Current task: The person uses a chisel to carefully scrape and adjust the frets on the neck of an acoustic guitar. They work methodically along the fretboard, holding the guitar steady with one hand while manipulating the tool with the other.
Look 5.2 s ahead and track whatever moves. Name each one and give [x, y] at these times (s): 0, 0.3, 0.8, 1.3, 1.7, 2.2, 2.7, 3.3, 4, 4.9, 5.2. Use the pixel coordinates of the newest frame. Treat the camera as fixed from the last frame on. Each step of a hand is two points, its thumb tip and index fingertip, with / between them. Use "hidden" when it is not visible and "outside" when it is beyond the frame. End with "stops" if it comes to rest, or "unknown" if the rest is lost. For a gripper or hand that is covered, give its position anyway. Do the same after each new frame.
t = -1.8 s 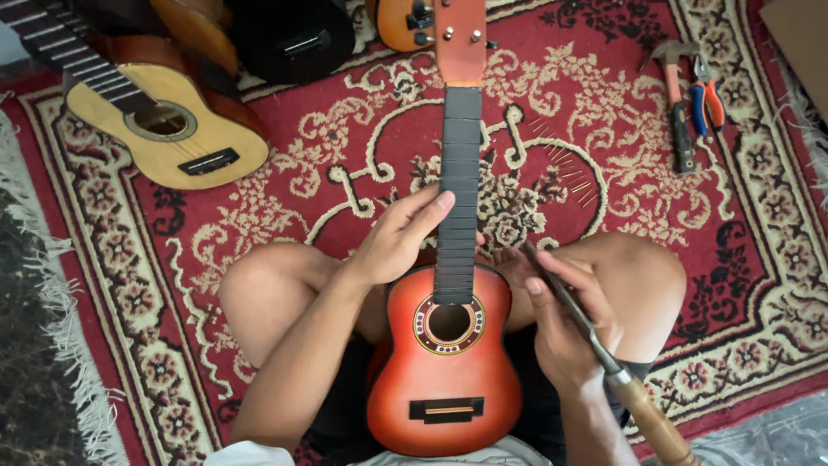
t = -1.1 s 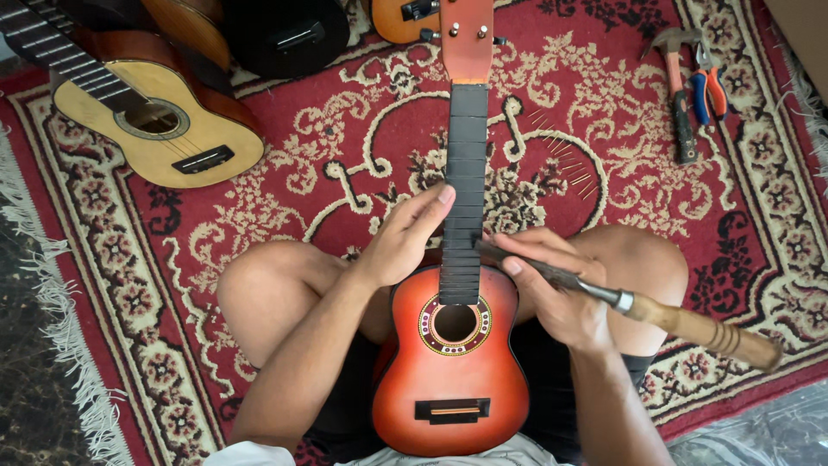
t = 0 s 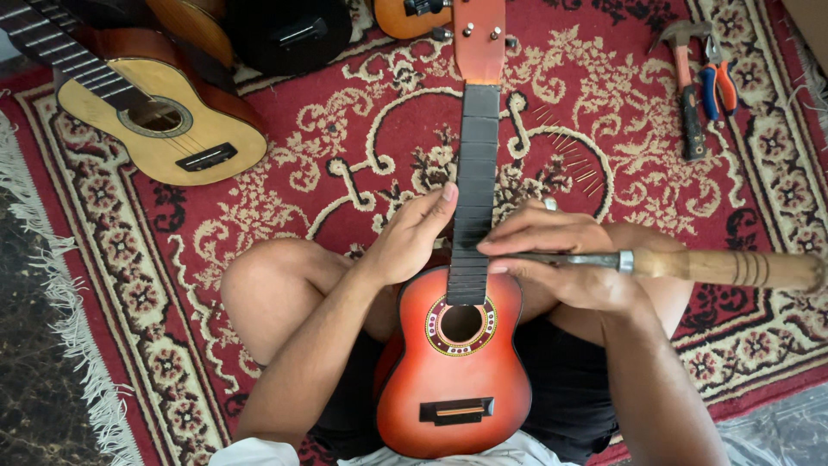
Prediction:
wooden-handled chisel: [626, 261] [637, 260] [628, 261] [632, 334] [616, 307] [610, 284] [607, 289] [640, 301] [600, 286] [637, 303] [605, 293]
left hand: [451, 191]/[473, 203] [448, 193]/[473, 204] [456, 190]/[478, 204] [454, 199]/[469, 202] [452, 197]/[471, 191] [452, 196]/[470, 185] [453, 196]/[472, 187] [454, 196]/[468, 189] [447, 197]/[464, 191] [456, 196]/[476, 187] [453, 195]/[473, 186]
right hand: [492, 267]/[484, 251] [501, 268]/[497, 253] [488, 253]/[480, 235] [490, 277]/[498, 255] [473, 263]/[475, 253] [461, 253]/[463, 243] [466, 260]/[471, 247] [488, 264]/[492, 259] [460, 263]/[463, 253] [491, 264]/[497, 258] [462, 263]/[465, 256]

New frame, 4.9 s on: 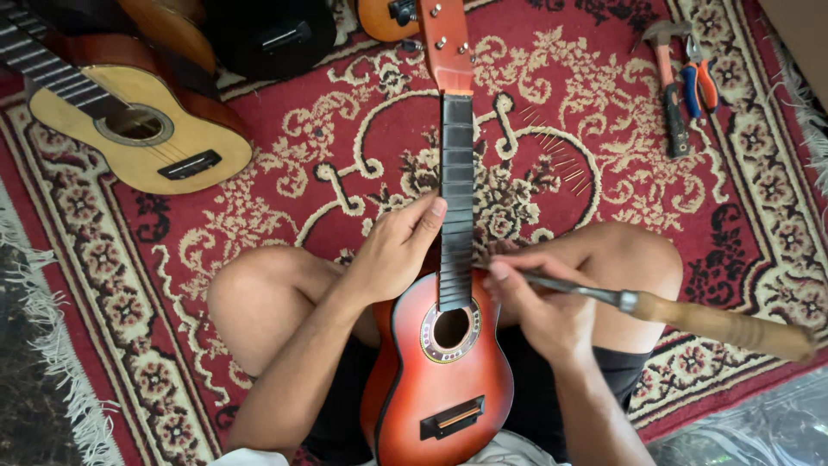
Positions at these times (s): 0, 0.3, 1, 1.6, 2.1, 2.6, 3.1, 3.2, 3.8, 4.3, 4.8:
wooden-handled chisel: [627, 302] [596, 293] [653, 302] [592, 295] [605, 300] [614, 308] [589, 297] [591, 299] [639, 311] [595, 302] [627, 316]
right hand: [482, 266]/[488, 260] [452, 267]/[456, 258] [509, 256]/[514, 251] [452, 264]/[455, 255] [466, 269]/[473, 259] [473, 273]/[477, 266] [447, 273]/[450, 265] [449, 275]/[450, 265] [496, 270]/[501, 265] [452, 275]/[454, 267] [489, 270]/[496, 264]

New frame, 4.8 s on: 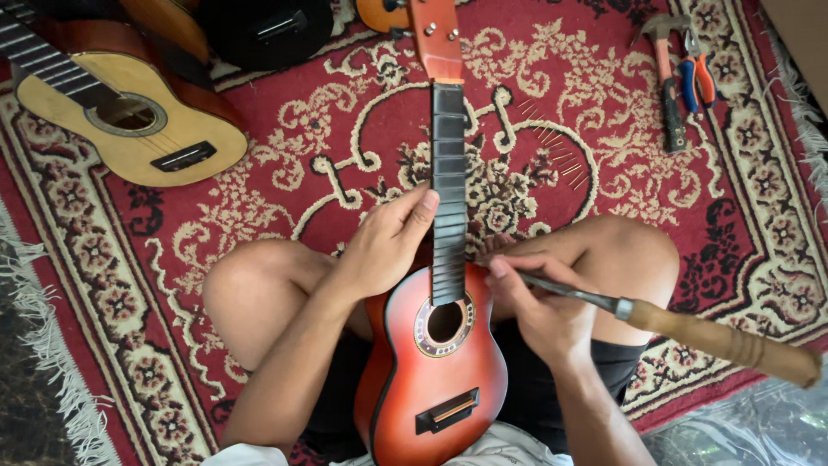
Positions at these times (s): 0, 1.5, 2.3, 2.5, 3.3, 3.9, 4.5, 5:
wooden-handled chisel: [624, 308] [590, 313] [592, 315] [594, 317] [592, 323] [598, 316] [594, 318] [610, 317]
left hand: [436, 194]/[452, 184] [448, 198]/[454, 176] [448, 202]/[455, 179] [449, 204]/[457, 180] [447, 203]/[457, 184] [449, 205]/[461, 180] [448, 202]/[459, 179] [445, 198]/[458, 178]
right hand: [486, 263]/[493, 257] [463, 271]/[465, 264] [469, 269]/[474, 263] [471, 270]/[476, 263] [469, 271]/[475, 262] [477, 268]/[483, 263] [473, 270]/[476, 262] [489, 262]/[494, 258]

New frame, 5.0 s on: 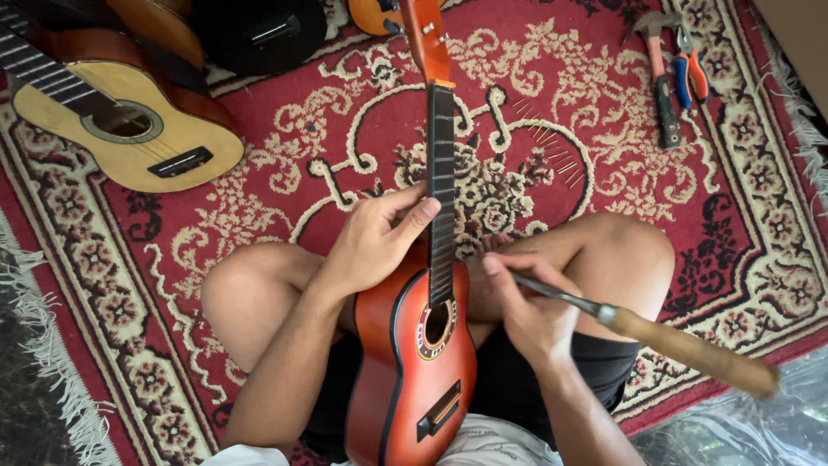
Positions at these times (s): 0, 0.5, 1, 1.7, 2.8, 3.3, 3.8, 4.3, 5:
small red-orange guitar: [437, 285] [439, 279] [439, 280] [444, 280] [405, 231] [418, 250] [437, 269] [438, 275] [424, 253]
wooden-handled chisel: [607, 315] [586, 326] [576, 324] [584, 324] [701, 357] [700, 356] [703, 351] [695, 358] [566, 354]
left hand: [440, 199]/[453, 179] [437, 200]/[447, 176] [439, 194]/[448, 170] [443, 198]/[450, 171] [323, 114]/[378, 111] [352, 140]/[402, 134] [381, 164]/[424, 180] [382, 180]/[424, 189] [376, 186]/[409, 176]
right hand: [485, 262]/[491, 258] [470, 272]/[476, 264] [462, 269]/[469, 261] [466, 274]/[472, 267] [630, 271]/[620, 267] [630, 272]/[617, 268] [635, 267]/[621, 267] [584, 261]/[591, 248] [455, 271]/[469, 250]

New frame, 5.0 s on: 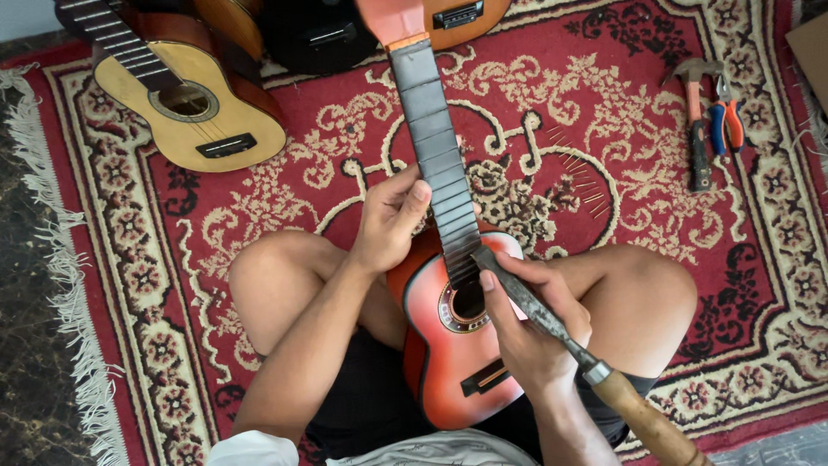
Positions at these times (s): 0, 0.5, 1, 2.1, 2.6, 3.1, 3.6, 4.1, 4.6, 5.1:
small red-orange guitar: [461, 256] [443, 254] [438, 250] [446, 253] [450, 256] [448, 254] [447, 255] [397, 289] [392, 284] [392, 284]
wooden-handled chisel: [593, 369] [577, 380] [547, 388] [582, 393] [581, 403] [555, 417] [584, 408] [659, 383] [632, 313] [598, 340]
left hand: [425, 186]/[454, 182] [400, 196]/[405, 215] [397, 197]/[413, 208] [412, 223]/[433, 224] [416, 226]/[417, 237] [415, 229]/[400, 241] [418, 233]/[422, 239] [436, 230]/[470, 237] [480, 246]/[484, 216] [477, 249]/[478, 235]
right hand: [490, 277]/[505, 258] [469, 283]/[485, 266] [457, 283]/[470, 266] [473, 295]/[485, 276] [466, 300]/[483, 284] [468, 306]/[484, 288] [477, 305]/[492, 282] [557, 294]/[577, 274] [531, 257]/[518, 250] [485, 264]/[498, 244]

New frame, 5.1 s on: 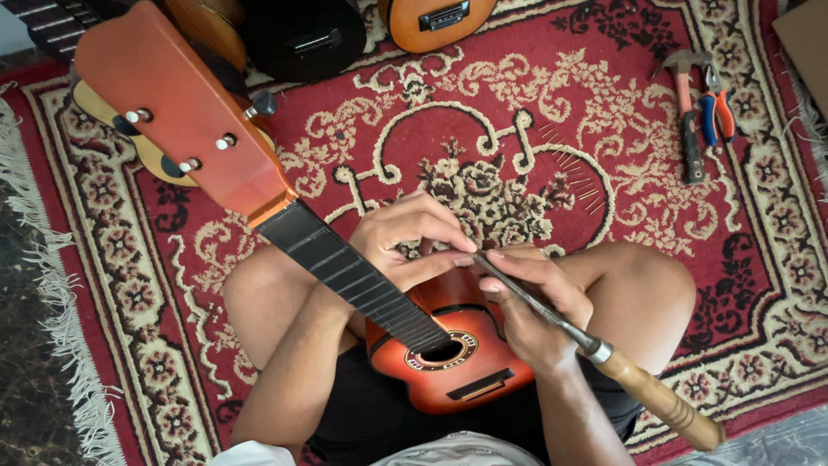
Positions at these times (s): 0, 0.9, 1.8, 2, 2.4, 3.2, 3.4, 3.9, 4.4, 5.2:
small red-orange guitar: [384, 304] [384, 304] [384, 304] [384, 304] [384, 304] [420, 268] [417, 274] [415, 214] [411, 221] [421, 227]
wooden-handled chisel: [599, 349] [540, 374] [531, 371] [530, 371] [557, 361] [525, 368] [554, 365] [583, 365] [558, 290] [565, 301]
left hand: [473, 261]/[473, 248] [460, 244]/[457, 244] [457, 239]/[458, 239] [455, 238]/[454, 238] [460, 236]/[455, 235] [336, 164]/[386, 148] [345, 149]/[400, 175] [339, 52]/[363, 17] [342, 84]/[376, 62] [338, 110]/[391, 80]
right hand: [481, 275]/[494, 254] [474, 277]/[466, 264] [467, 262]/[469, 255] [463, 261]/[467, 257] [482, 252]/[494, 248] [495, 271]/[508, 253] [504, 262]/[514, 249] [495, 260]/[504, 229] [468, 225]/[465, 212] [452, 235]/[451, 233]

